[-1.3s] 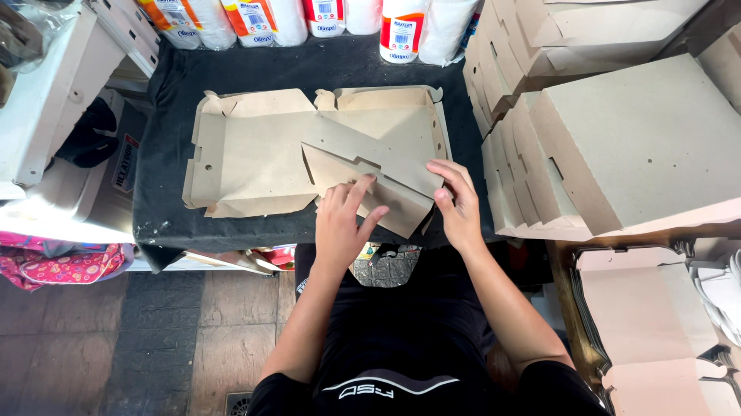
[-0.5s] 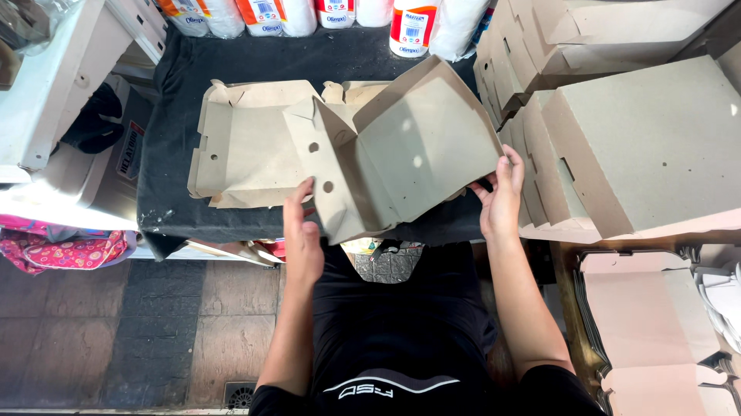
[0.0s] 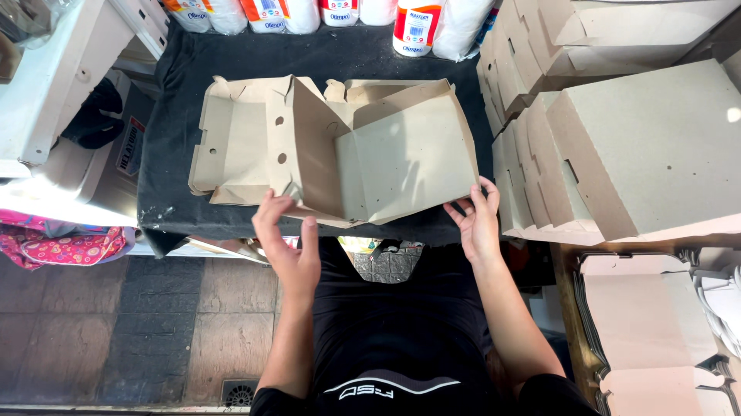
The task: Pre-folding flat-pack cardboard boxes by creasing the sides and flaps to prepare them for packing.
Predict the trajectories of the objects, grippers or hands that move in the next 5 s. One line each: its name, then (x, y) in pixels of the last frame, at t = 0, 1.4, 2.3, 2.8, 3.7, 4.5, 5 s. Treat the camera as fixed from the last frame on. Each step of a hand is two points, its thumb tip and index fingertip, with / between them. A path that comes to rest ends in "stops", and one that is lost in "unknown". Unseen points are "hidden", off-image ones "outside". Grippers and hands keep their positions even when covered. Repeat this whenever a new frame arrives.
brown cardboard pizza box: (370, 154) (383, 156) (382, 176) (374, 182) (357, 195) (364, 175) (359, 173)
left hand: (313, 215)/(291, 198) (439, 224)/(441, 221) (421, 133)/(417, 102) (417, 128)/(415, 128) (400, 123)/(403, 124) (399, 232)/(406, 205) (330, 244)/(337, 233)
right hand: (476, 187)/(479, 179) (441, 225)/(470, 214) (439, 260)/(463, 242) (433, 271)/(459, 250) (439, 272)/(461, 247) (499, 243)/(488, 225) (502, 237)/(489, 222)

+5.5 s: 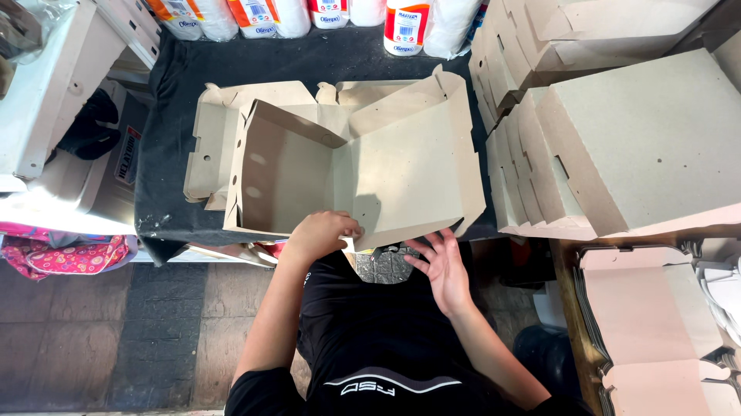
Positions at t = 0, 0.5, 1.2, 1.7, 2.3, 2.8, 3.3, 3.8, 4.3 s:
brown cardboard pizza box: (353, 169) (353, 166) (361, 158) (359, 158) (348, 162) (344, 162) (354, 161) (366, 174) (368, 175)
left hand: (344, 243)/(350, 237) (372, 254)/(368, 243) (382, 230)/(388, 223) (363, 240)/(364, 234) (356, 232)/(359, 228) (354, 232)/(355, 229) (353, 213)/(350, 210) (321, 157)/(323, 151) (321, 148)/(323, 149)
right hand: (455, 240)/(437, 223) (402, 248)/(414, 221) (371, 238)/(379, 213) (380, 225)/(378, 229) (367, 216)/(371, 217) (365, 221)/(371, 216) (371, 222)/(374, 220) (362, 231)/(363, 238) (367, 232)/(361, 238)

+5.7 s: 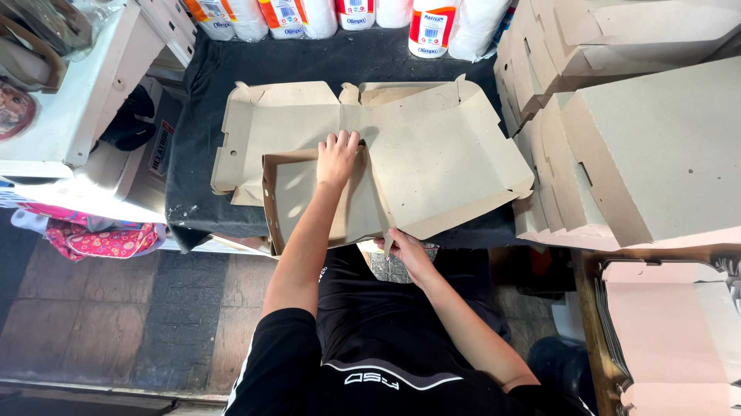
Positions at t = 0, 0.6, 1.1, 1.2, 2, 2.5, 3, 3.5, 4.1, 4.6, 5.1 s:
brown cardboard pizza box: (388, 171) (387, 170) (386, 169) (386, 169) (387, 168) (389, 168) (382, 152) (377, 159) stops
left hand: (349, 144)/(351, 141) (349, 150)/(353, 144) (351, 150)/(356, 143) (351, 150)/(356, 143) (345, 151)/(353, 138) (331, 166)/(331, 150) (274, 228)/(285, 232) (290, 252)/(292, 255) (308, 249)/(306, 240) (300, 222)/(291, 214) (264, 196)/(258, 191)
right hand: (390, 229)/(381, 232) (390, 229)/(382, 230) (391, 228)/(383, 229) (391, 227)/(383, 229) (397, 223)/(389, 224) (402, 215)/(392, 218) (408, 191)/(400, 191) (402, 221)/(397, 223) (348, 255)/(344, 241) stops

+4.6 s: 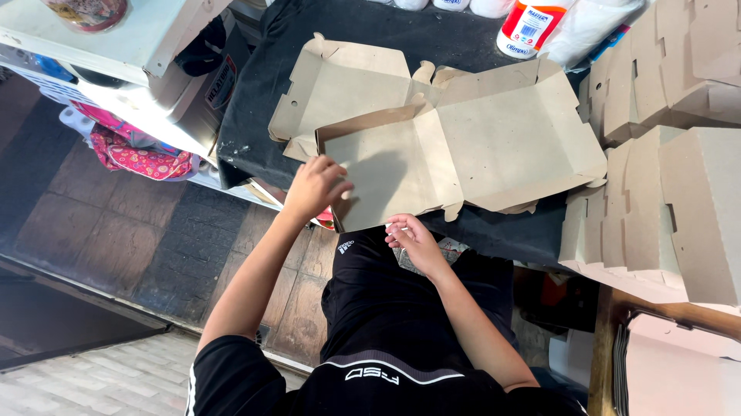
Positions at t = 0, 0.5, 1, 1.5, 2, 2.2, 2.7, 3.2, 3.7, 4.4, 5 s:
brown cardboard pizza box: (449, 147) (448, 147) (447, 151) (443, 153) (443, 145) (436, 134) (418, 124) (416, 124) (412, 121) stops
left hand: (350, 188)/(343, 178) (320, 152)/(315, 146) (317, 155)/(320, 146) (327, 145)/(305, 121) (298, 180)/(291, 167) (296, 194)/(299, 182) (312, 160)/(308, 153) (352, 173)/(325, 149) (427, 186)/(421, 169) (428, 203)/(427, 175) (611, 277)/(650, 247)
right hand: (393, 229)/(388, 219) (395, 231)/(390, 222) (393, 237)/(389, 227) (392, 241)/(388, 234) (383, 225)/(379, 210) (364, 212)/(361, 193) (365, 225)/(363, 204) (420, 203)/(421, 189) (472, 194)/(486, 180) (487, 217)/(499, 201) (551, 249)/(562, 229)

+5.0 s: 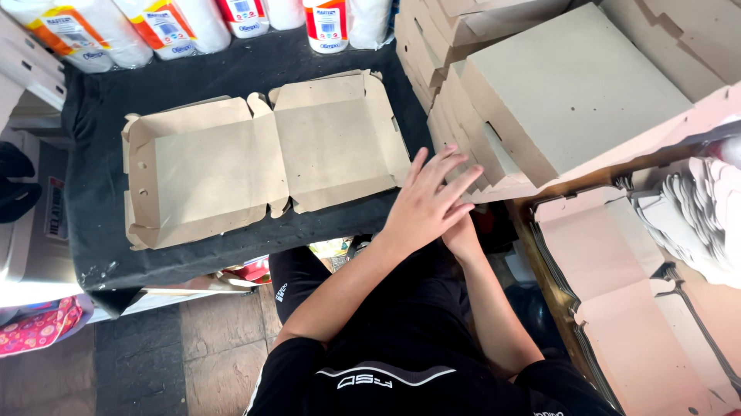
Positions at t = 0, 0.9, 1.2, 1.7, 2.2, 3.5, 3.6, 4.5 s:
brown cardboard pizza box: (573, 95) (573, 106) (541, 110) (397, 111) (343, 145) (325, 153) (321, 155) (314, 156)
left hand: (476, 204)/(482, 167) (523, 172)/(534, 146) (489, 190)/(487, 161) (356, 198)/(316, 172) (343, 219)/(305, 201) (291, 210)/(249, 199) (275, 206)/(232, 194) (374, 210)/(369, 194)
right hand: (429, 204)/(428, 183) (442, 219)/(446, 195) (427, 214)/(429, 191) (397, 203)/(396, 185) (355, 201)/(361, 166) (389, 177)/(394, 160) (386, 177)/(393, 161) (373, 182)/(381, 163)

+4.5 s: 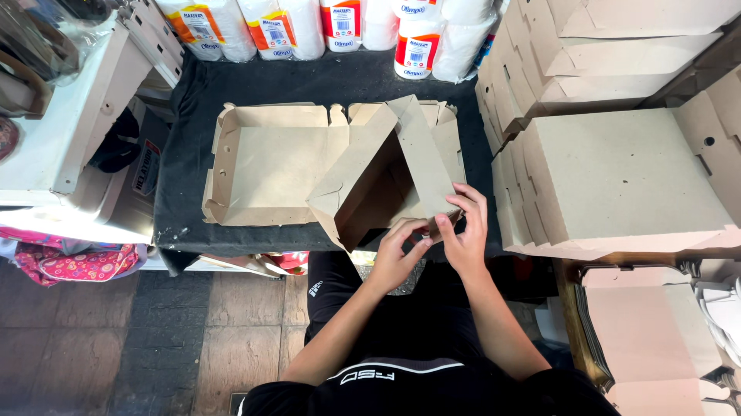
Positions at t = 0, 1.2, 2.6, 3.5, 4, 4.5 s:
brown cardboard pizza box: (386, 176) (387, 177) (374, 171) (365, 172) (358, 186) (361, 198)
left hand: (431, 239)/(429, 222) (435, 244)/(434, 230) (426, 234)/(423, 231) (421, 227)/(424, 225) (410, 220)/(424, 201) (425, 253)/(427, 226)
right hand: (438, 213)/(449, 197) (443, 222)/(464, 194) (422, 239)/(443, 210) (420, 242)/(440, 203) (422, 245)/(452, 206) (425, 236)/(461, 197)

